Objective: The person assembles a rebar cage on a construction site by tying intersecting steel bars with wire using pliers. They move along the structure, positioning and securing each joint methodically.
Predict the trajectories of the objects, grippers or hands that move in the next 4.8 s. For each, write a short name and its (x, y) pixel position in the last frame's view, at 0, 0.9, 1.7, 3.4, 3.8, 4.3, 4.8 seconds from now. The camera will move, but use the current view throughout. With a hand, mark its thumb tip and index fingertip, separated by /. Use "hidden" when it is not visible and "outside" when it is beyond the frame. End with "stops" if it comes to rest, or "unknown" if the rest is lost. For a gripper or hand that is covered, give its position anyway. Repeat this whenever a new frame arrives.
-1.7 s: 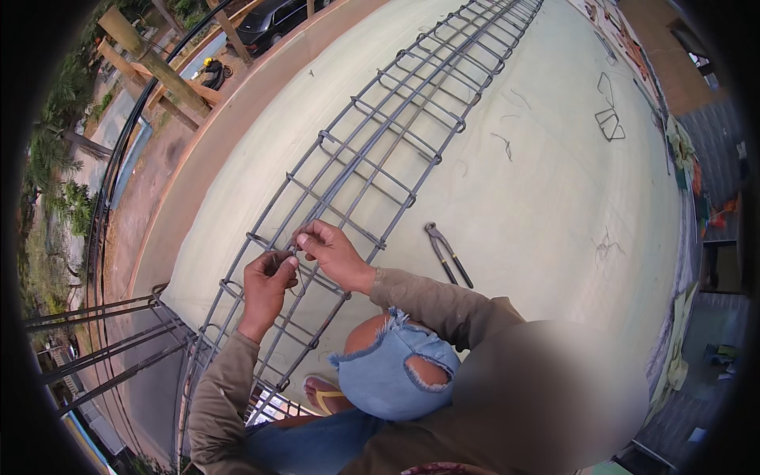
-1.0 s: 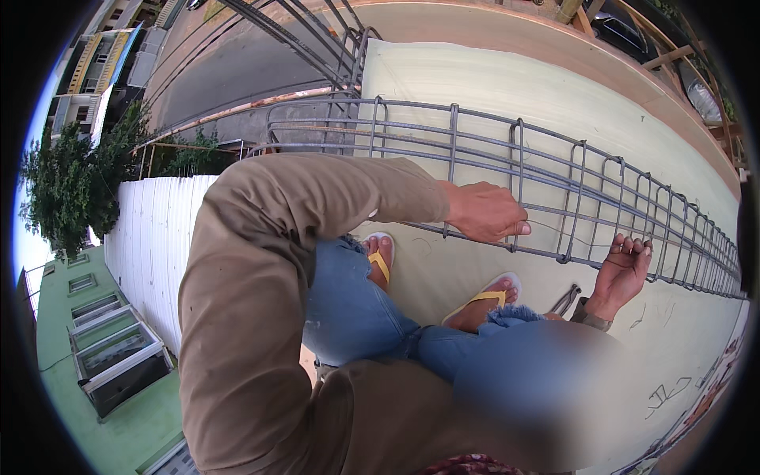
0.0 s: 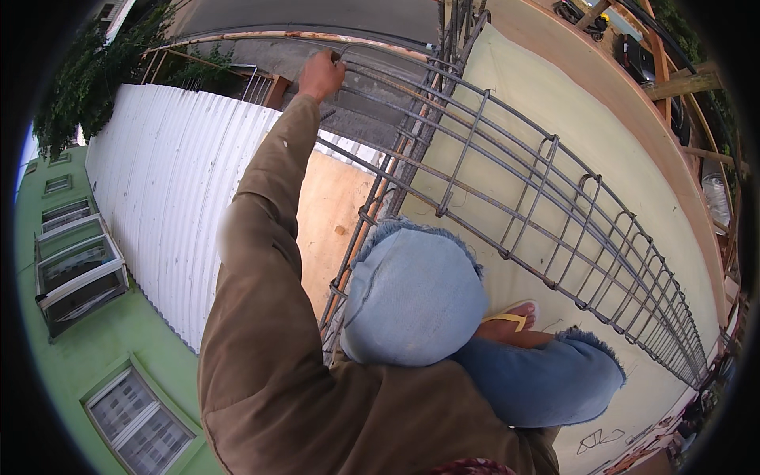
gray hooked steel bar: (528, 163) (538, 153) (526, 152) (577, 230) (569, 222) (568, 221) (577, 227)
rusty hooked steel bar: (522, 180) (522, 180) (527, 175) (580, 239) (570, 229) (572, 229) (581, 236)
left hand: (343, 63)/(338, 58) (400, 62)/(376, 53) (372, 94)/(359, 78) (324, 86)/(300, 86) (326, 98)/(307, 88) (327, 100)/(305, 81) (328, 100)/(307, 79)

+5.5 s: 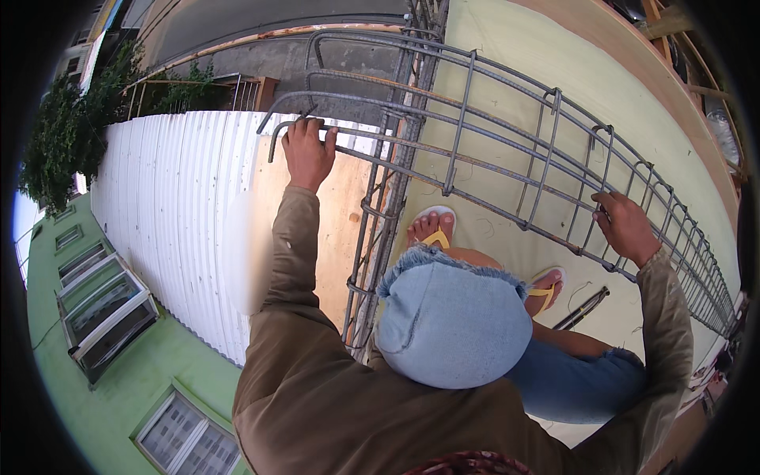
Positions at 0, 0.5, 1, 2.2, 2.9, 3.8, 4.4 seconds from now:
gray hooked steel bar: (534, 150) (534, 150) (540, 157) (574, 175) (549, 163) (581, 172) (581, 171)
rusty hooked steel bar: (528, 182) (527, 181) (533, 169) (553, 202) (544, 191) (563, 195) (559, 189)
left hand: (333, 129)/(319, 122) (331, 132)/(320, 123) (331, 117)/(322, 109) (311, 140)/(306, 133) (329, 137)/(321, 128) (306, 124)/(304, 117) (304, 122)/(300, 115)
right hand: (602, 218)/(601, 202) (558, 199)/(560, 191) (561, 185)/(565, 180) (486, 162)/(500, 145) (500, 147)/(505, 141) (492, 138)/(499, 134) (488, 136)/(498, 133)

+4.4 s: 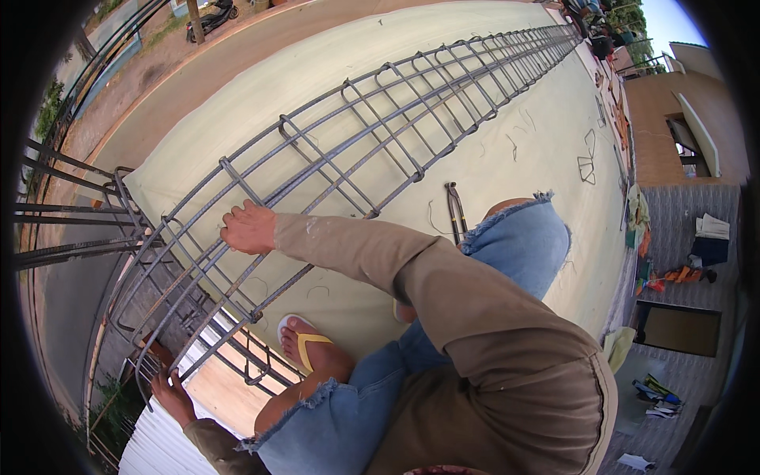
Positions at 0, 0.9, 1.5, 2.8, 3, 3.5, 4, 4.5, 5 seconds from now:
gray hooked steel bar: (315, 166) (256, 214) (256, 206) (246, 214) stops
rusty hooked steel bar: (332, 188) (292, 239) (277, 242) (333, 191) (293, 230) (271, 233) (278, 221) (265, 196) (248, 205)
left hand: (171, 372)/(166, 370) (189, 374)/(182, 375) (170, 358)/(166, 361) (143, 373)/(150, 377) (176, 384)/(159, 378) (165, 372)/(156, 371) (156, 366)/(147, 365) (146, 344)/(132, 347) (154, 357)/(144, 374)
right hand: (240, 246)/(242, 235) (241, 237)/(246, 226) (239, 229)/(246, 221) (248, 290)/(256, 275) (255, 280)/(260, 266) (245, 287)/(244, 272) (254, 316)/(260, 299) (247, 294)/(233, 271) (240, 232)/(231, 227)

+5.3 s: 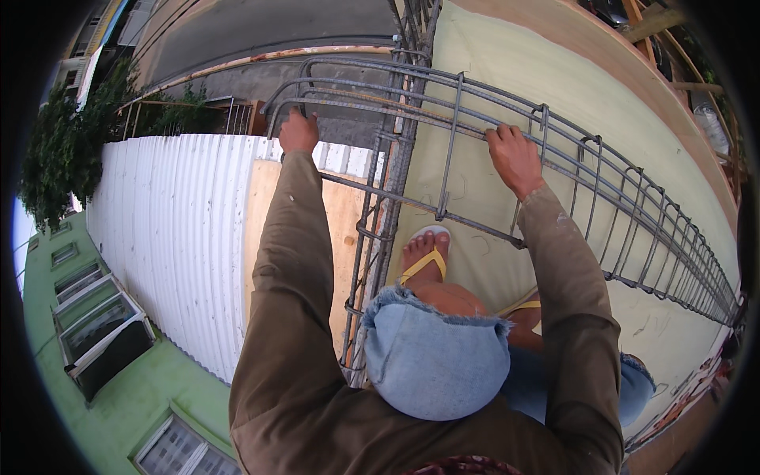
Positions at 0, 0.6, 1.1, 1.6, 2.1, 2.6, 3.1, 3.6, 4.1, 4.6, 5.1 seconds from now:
gray hooked steel bar: (534, 142) (534, 142) (534, 142) (534, 142) (534, 142) (534, 142) (534, 142) (534, 142) (531, 133) (532, 140) (567, 162)
rusty hooked steel bar: (528, 133) (527, 150) (527, 169) (572, 186) (553, 174) (524, 160) (524, 160) (524, 160) (527, 156) (530, 163) (569, 191)
rusty hooked steel bar: (522, 142) (524, 160) (517, 179) (540, 191) (522, 194) (511, 198) (514, 196) (509, 198) (525, 200) stops
left hand: (312, 116)/(297, 116) (294, 127)/(286, 128) (283, 147)/(276, 148) (277, 135)/(268, 142) (272, 140)/(265, 150) (298, 164)/(278, 162) (350, 178)/(336, 177) (344, 190)/(331, 179) (289, 83)/(281, 84) (284, 85)/(276, 97) (279, 79)/(265, 96)
right hand: (497, 147)/(493, 139) (489, 145)/(492, 140) (487, 152)/(488, 150) (488, 159)/(490, 160) (489, 171)/(490, 167) (486, 191)/(491, 180) (483, 189)/(490, 181) (482, 187)/(491, 180) (499, 153)/(504, 148) (494, 153)/(499, 142) (468, 158)/(475, 161)

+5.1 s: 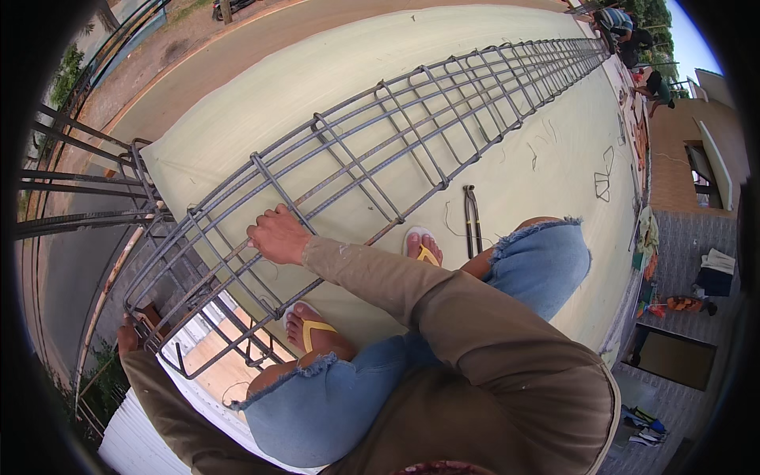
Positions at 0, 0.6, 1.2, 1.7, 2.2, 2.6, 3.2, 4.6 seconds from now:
gray hooked steel bar: (332, 142) (333, 144) (322, 150) (269, 183) (257, 187) (260, 192) (262, 193) (302, 184)
rusty hooked steel bar: (344, 170) (344, 168) (335, 168) (291, 200) (282, 205) (285, 212) stops
left hand: (125, 312)/(132, 330) (127, 313)/(129, 327) (125, 328)/(134, 332) (131, 326)/(141, 331) (132, 325)/(142, 330) (135, 326)/(142, 334) (139, 327)/(142, 332) (213, 313)/(172, 295)
right hand: (253, 245)/(260, 240) (248, 246)/(257, 240) (247, 242)/(255, 237) (253, 234)/(258, 229) (257, 231)/(260, 224) (261, 237)/(266, 228) stops

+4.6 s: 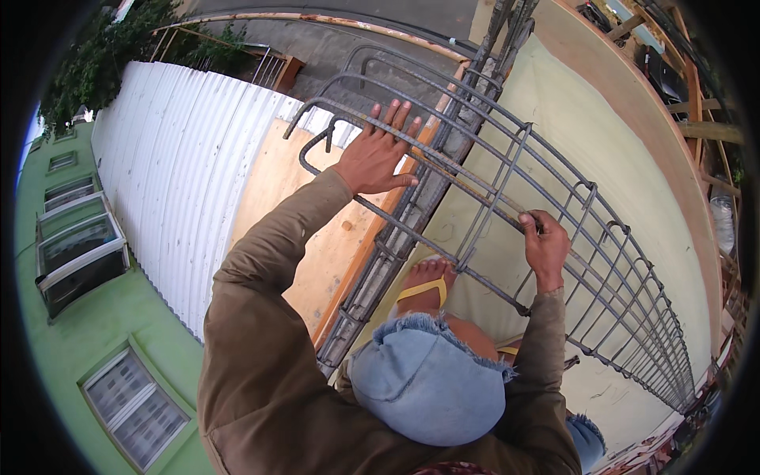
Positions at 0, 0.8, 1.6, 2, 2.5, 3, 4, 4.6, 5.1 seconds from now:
gray hooked steel bar: (564, 226) (568, 251) (571, 248) (561, 240) (583, 262) (584, 269) (554, 227) stops
rusty hooked steel bar: (546, 229) (545, 226) (560, 209) (569, 219) (586, 254) (582, 259) (560, 211) stops
left hand: (417, 174)/(418, 116) (431, 171)/(427, 107) (411, 159)/(415, 129) (406, 157)/(409, 124) (397, 143)/(404, 115) (398, 143)/(391, 124) (396, 159)/(393, 142) (388, 193)/(364, 200) (393, 178)/(384, 175)
right hand: (523, 212)/(529, 214) (520, 211)/(526, 213) (532, 186)/(534, 191) (524, 182)/(527, 186) (505, 201)/(517, 200) (499, 197)/(507, 199) (503, 233)/(509, 226) (484, 254)/(486, 274) (499, 246)/(499, 247)

